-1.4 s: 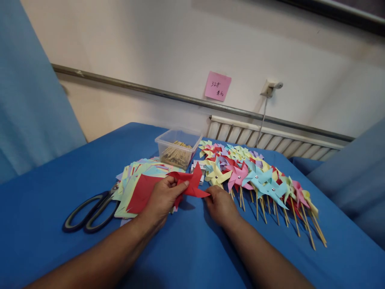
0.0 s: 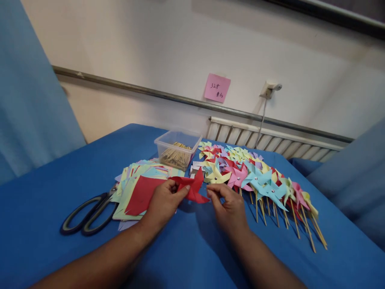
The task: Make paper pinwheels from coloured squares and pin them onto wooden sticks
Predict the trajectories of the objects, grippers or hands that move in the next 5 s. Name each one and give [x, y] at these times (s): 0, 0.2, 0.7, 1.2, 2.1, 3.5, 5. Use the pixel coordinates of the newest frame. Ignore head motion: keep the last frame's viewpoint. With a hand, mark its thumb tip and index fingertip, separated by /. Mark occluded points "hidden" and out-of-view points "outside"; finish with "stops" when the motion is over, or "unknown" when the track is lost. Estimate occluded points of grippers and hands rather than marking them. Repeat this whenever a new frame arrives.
red paper pinwheel: [192, 188] [194, 189] [194, 191] [194, 191] [195, 190] [200, 195] [190, 192]
left hand: [192, 186]/[187, 191] [196, 191]/[192, 195] [198, 194]/[197, 192] [199, 195]/[198, 193] [198, 194]/[195, 194] [199, 199]/[200, 196] [196, 191]/[197, 192]
right hand: [209, 192]/[204, 191] [199, 199]/[195, 197] [202, 197]/[198, 194] [203, 196]/[198, 195] [202, 197]/[198, 197] [199, 196]/[206, 181] [202, 199]/[193, 195]

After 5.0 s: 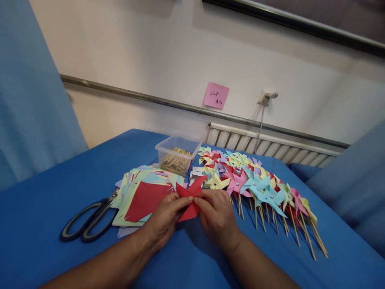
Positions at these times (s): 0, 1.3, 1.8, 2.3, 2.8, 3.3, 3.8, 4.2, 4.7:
red paper pinwheel: [191, 198] [191, 198] [194, 199] [195, 206] [198, 216] [198, 216] [198, 216] [189, 201] [194, 194]
wooden stick: hidden hidden hidden hidden hidden hidden [180, 137] [196, 193] [202, 232]
left hand: [196, 197]/[197, 198] [195, 196]/[193, 192] [197, 200]/[194, 197] [197, 207]/[193, 203] [197, 220]/[193, 214] unknown
right hand: [202, 205]/[194, 200] [203, 205]/[196, 200] [208, 202]/[201, 194] [214, 169]/[209, 165] [174, 147]/[176, 145] unknown

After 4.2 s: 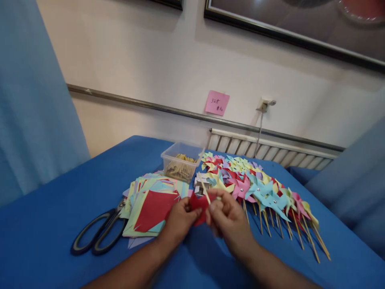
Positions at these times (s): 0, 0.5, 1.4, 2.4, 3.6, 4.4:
red paper pinwheel: [199, 208] [204, 201] [205, 205] [207, 209] stops
wooden stick: [209, 201] [214, 238] [215, 238] [217, 235] [216, 237] [215, 238]
left hand: [208, 210]/[201, 206] [205, 202]/[198, 202] [207, 207]/[201, 207] [212, 212]/[204, 212] stops
right hand: [210, 200]/[207, 194] [204, 220]/[199, 222] [212, 215]/[205, 228] [212, 215]/[208, 227] [211, 216]/[207, 229] [208, 219]/[208, 228]

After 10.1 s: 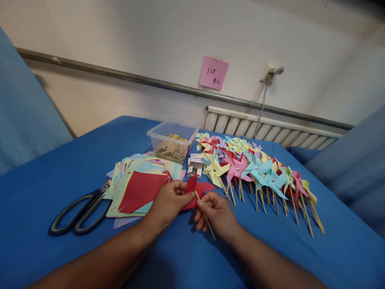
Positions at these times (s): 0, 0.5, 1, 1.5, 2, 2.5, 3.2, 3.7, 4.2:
red paper pinwheel: [195, 192] [196, 191] [195, 192] [195, 192] [194, 192] [196, 190] [197, 187] [205, 185] [202, 184]
wooden stick: [206, 216] [205, 216] [205, 217] [204, 217] [205, 217] [206, 216] [208, 212] [214, 211] [212, 212]
left hand: [198, 192]/[189, 194] [199, 193]/[189, 195] [199, 192]/[188, 195] [199, 192]/[188, 195] [198, 193]/[188, 194] [198, 191]/[190, 193] [199, 190]/[192, 190] [190, 182]/[194, 180] [190, 177]/[188, 171]
right hand: [196, 199]/[200, 206] [198, 196]/[199, 206] [196, 200]/[201, 206] [194, 202]/[201, 207] [193, 202]/[202, 208] [195, 199]/[202, 206] [198, 196]/[203, 203] [208, 187]/[207, 199] [205, 191]/[201, 201]

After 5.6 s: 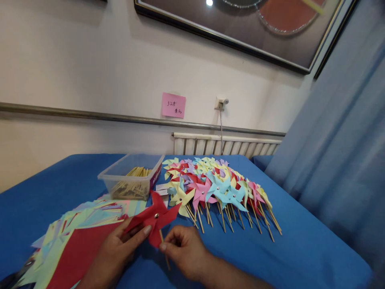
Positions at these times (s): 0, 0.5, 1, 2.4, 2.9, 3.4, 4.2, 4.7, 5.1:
red paper pinwheel: [156, 217] [195, 193] stops
wooden stick: [164, 245] [198, 213] [197, 217] stops
metal thumbtack: [156, 216] [195, 192] [197, 193] stops
red paper square with slits: [86, 253] [86, 253] [86, 253] [86, 253] [86, 253] [86, 253] [86, 253] [109, 249] [107, 220]
left hand: [156, 223]/[155, 217] [160, 233]/[159, 231] [167, 247]/[165, 247] [169, 248]/[169, 249] [171, 251]/[170, 251] [170, 257]/[168, 259] [98, 264]/[116, 228] [98, 261]/[123, 228] [109, 227]/[117, 217]
right hand: [158, 245]/[164, 250] [197, 213]/[199, 220] [196, 214]/[197, 220] unknown

